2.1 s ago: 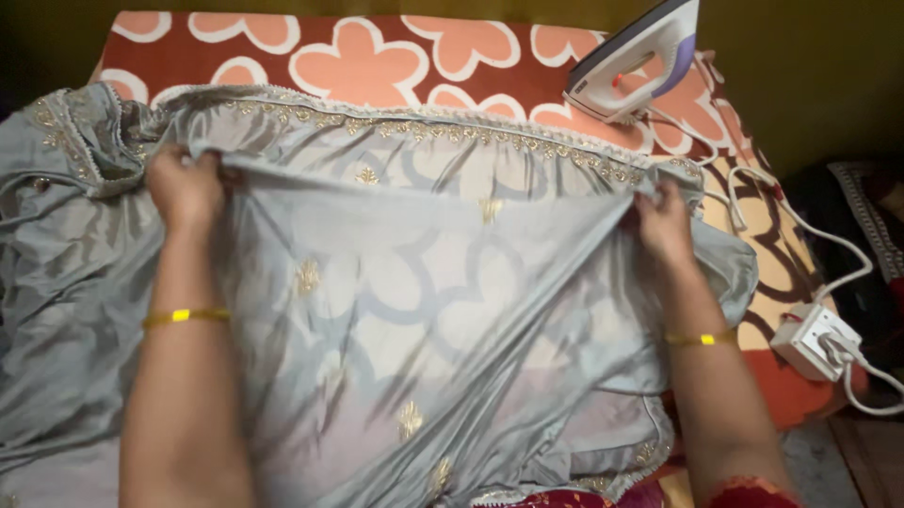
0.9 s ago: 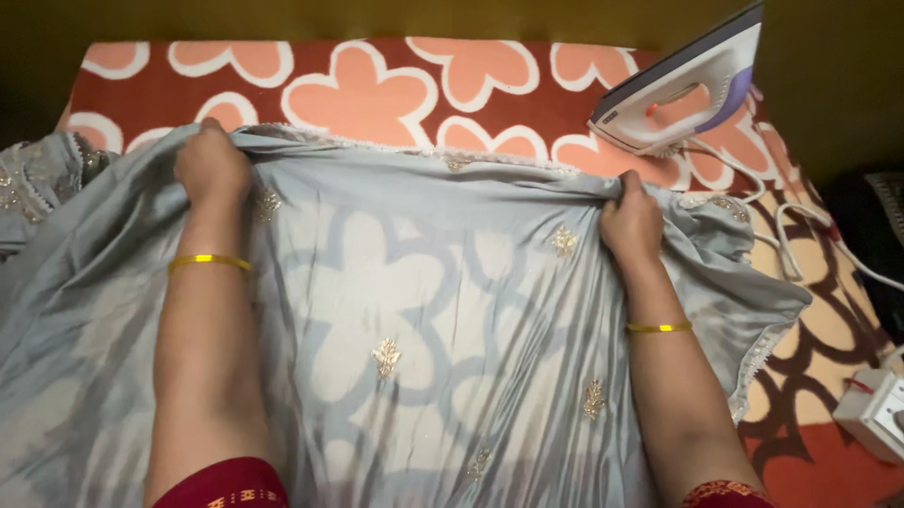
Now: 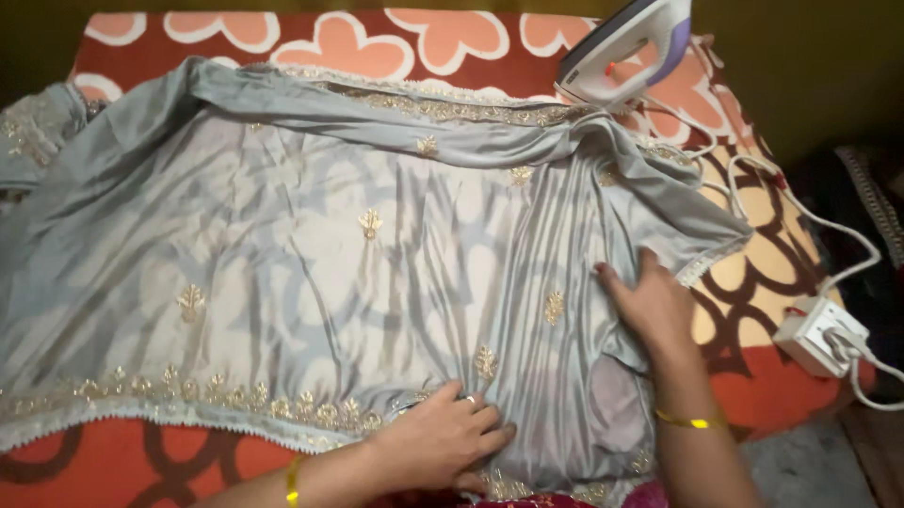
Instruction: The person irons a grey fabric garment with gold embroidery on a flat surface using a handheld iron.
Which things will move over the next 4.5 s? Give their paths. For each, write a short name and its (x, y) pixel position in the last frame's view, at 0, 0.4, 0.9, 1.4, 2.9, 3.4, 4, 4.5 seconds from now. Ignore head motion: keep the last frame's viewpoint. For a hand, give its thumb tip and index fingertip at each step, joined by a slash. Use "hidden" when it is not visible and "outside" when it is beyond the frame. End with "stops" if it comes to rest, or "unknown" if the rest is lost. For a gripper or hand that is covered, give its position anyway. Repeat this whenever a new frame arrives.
grey fabric with gold embroidery: (367, 261) (369, 264) (382, 271) (401, 266) (436, 256) (418, 255) (441, 244) (442, 233)
left hand: (482, 482)/(499, 440) (525, 458)/(528, 444) (626, 417)/(639, 394) (286, 139)/(283, 113) (467, 216)/(458, 178) (411, 126)/(410, 119) (455, 153)/(454, 136) (476, 158)/(465, 124)
right hand: (601, 268)/(644, 254) (631, 257)/(614, 232) (703, 182)/(703, 176) (578, 151)/(572, 137) (561, 146)/(572, 111) (592, 129)/(589, 120) (584, 141)/(578, 133) (634, 99)/(659, 82)

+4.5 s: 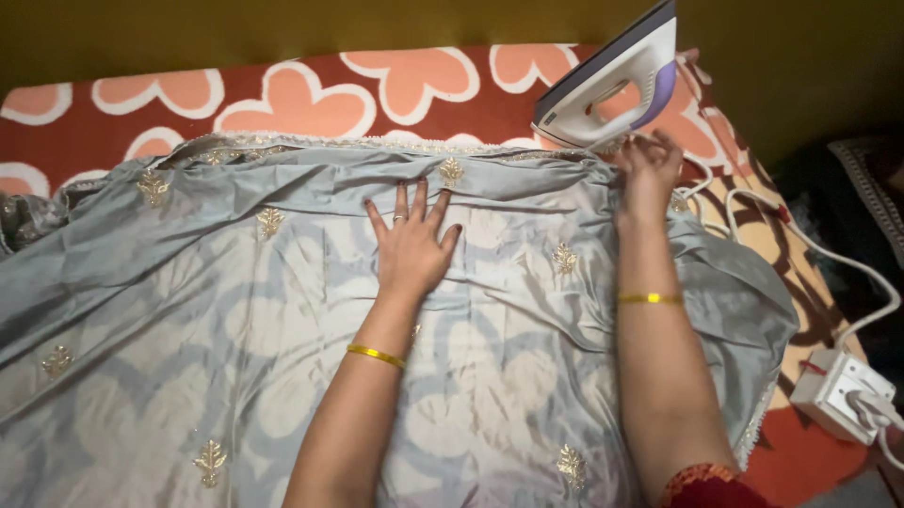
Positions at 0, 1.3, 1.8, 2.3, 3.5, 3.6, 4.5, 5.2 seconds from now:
grey fabric with gold embroidery: (424, 322) (316, 428) stops
white and purple iron: (614, 85) (544, 251) (556, 292) (467, 224) (381, 315) (385, 353) (527, 270) (457, 401)
left hand: (458, 230)/(445, 192) (484, 474)/(501, 415) outside/(541, 474) outside/(555, 488) (218, 320)/(197, 287) (216, 319)/(193, 285) (302, 336)/(296, 295) (231, 353)/(217, 311)
right hand: (628, 152)/(654, 134) (525, 244)/(534, 215) (558, 285)/(541, 261) (462, 206)/(462, 179) (368, 291)/(355, 278) (373, 332)/(362, 321) (525, 265)/(519, 240) (451, 368)/(433, 362)

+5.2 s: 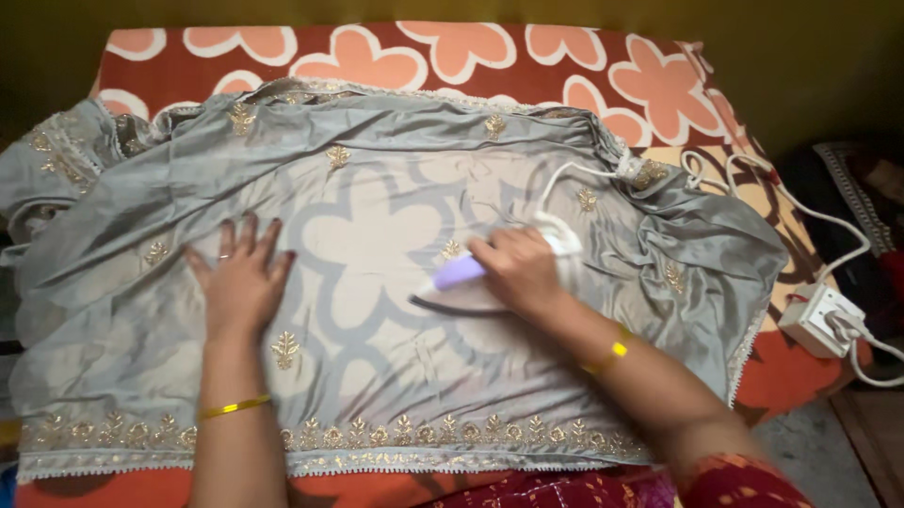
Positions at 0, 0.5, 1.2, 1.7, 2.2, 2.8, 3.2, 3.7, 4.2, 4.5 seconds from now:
white and purple iron: (492, 278) (415, 296) (362, 323) (508, 378) (545, 309) (590, 354) (760, 198) (728, 48) (672, 71) (667, 76)
left hand: (294, 253)/(281, 219) (273, 253)/(264, 223) (281, 294)/(270, 261) (270, 298)/(259, 264) (390, 320)/(375, 277) (389, 320)/(376, 278) (385, 320)/(371, 278) (387, 324)/(375, 282) (386, 327)/(373, 289) (372, 326)/(364, 301)
right hand: (486, 254)/(472, 247) (409, 278)/(396, 270) (335, 304)/(330, 303) (496, 389)/(494, 382) (532, 286)/(539, 279) (593, 349)/(576, 338) (768, 185)/(764, 167) (744, 59)/(768, 30) (678, 83)/(704, 69) (680, 94)/(716, 81)

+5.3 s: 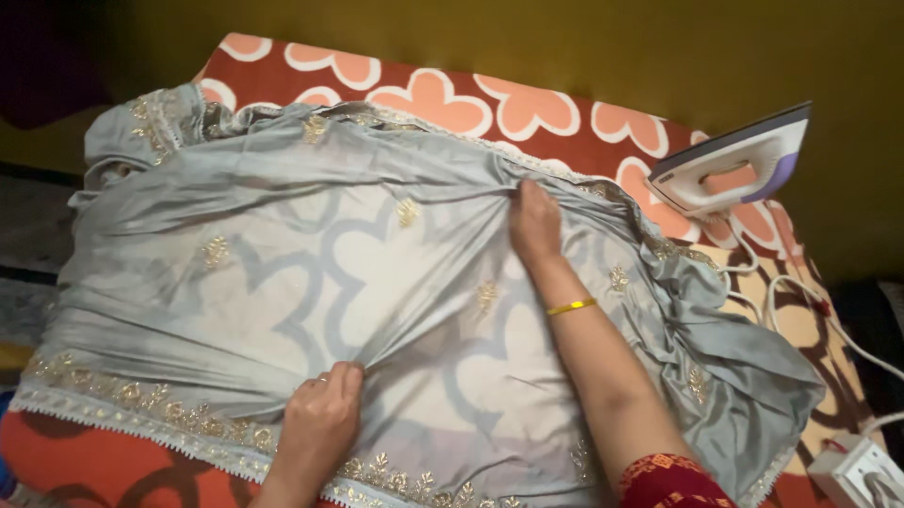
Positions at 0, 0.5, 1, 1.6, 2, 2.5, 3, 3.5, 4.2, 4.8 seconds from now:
grey fabric with gold embroidery: (410, 303) (419, 311) (426, 319) (432, 313) (444, 286) (445, 290) (429, 296) (417, 312) (427, 311) (439, 296)
left hand: (347, 387)/(352, 375) (485, 467)/(497, 452) unknown
right hand: (515, 198)/(518, 190) (613, 259)/(625, 246) (739, 285)/(733, 265) (610, 211)/(603, 196) (632, 177)/(633, 166) (633, 196)/(644, 164) (613, 389)/(607, 364) (642, 424)/(644, 409) (656, 343)/(660, 324) (614, 231)/(643, 207)

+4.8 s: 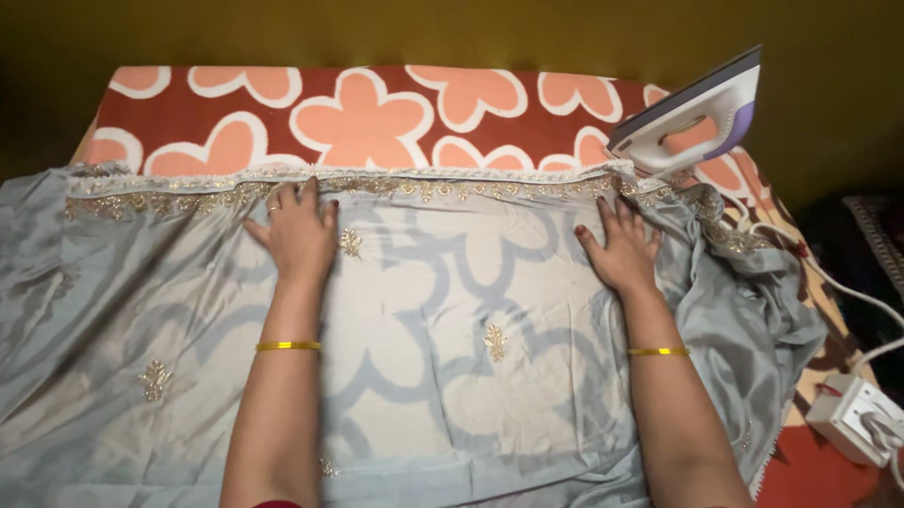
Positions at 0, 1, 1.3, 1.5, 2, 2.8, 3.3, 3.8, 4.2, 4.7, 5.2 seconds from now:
white and purple iron: (689, 120) (689, 120) (692, 101) (710, 97) (568, 295) (593, 205) (554, 207) (518, 218) (452, 184) (438, 273) (372, 176)
left hand: (334, 206)/(311, 181) (338, 205)/(308, 166) (339, 203)/(310, 167) (340, 205)/(309, 171) (350, 210)/(338, 185) (358, 214)/(342, 181) (359, 214)/(343, 180) (358, 212)/(342, 178) (356, 208)/(344, 177) (334, 204)/(333, 176) (265, 204)/(261, 179)
right hand: (576, 229)/(603, 197) (694, 169)/(734, 163) (705, 113)/(730, 100) (734, 66)/(757, 46) (567, 283)/(582, 262) (600, 180)/(614, 161) (554, 196)/(561, 174) (524, 216)/(520, 187) (446, 176)/(447, 145) (447, 265)/(436, 241) (366, 153)/(365, 137)

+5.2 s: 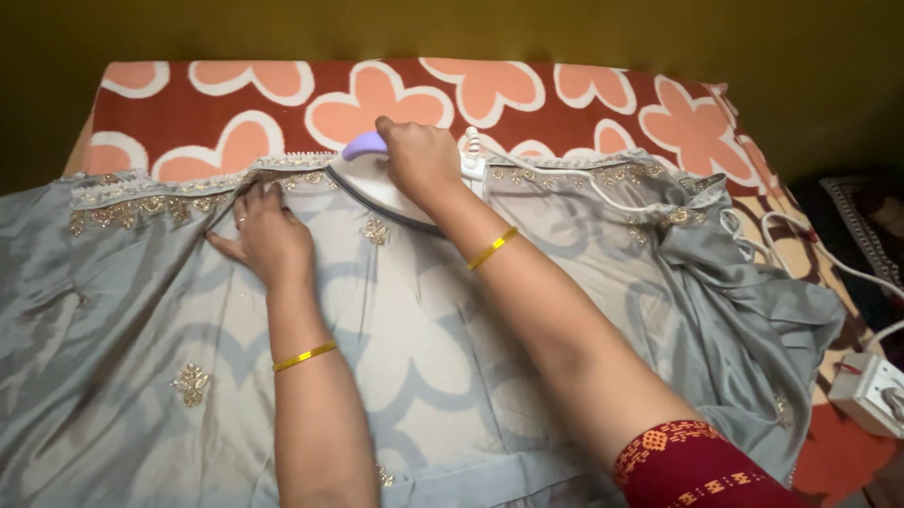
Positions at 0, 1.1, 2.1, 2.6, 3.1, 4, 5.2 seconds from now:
white and purple iron: (403, 178) (535, 212) (448, 347) (342, 294) (532, 416) (598, 208) (612, 86)
left hand: (280, 207)/(275, 181) (318, 219)/(284, 188) (270, 269)/(257, 244) (210, 262)/(215, 245) (240, 275)/(234, 254) (395, 304)/(373, 260) (401, 302)/(381, 257)
right hand: (388, 155)/(388, 138) (516, 200)/(525, 174) (438, 333)/(427, 319) (324, 275)/(311, 266) (530, 422)/(514, 414) (580, 189)/(595, 171) (616, 107)/(651, 98)

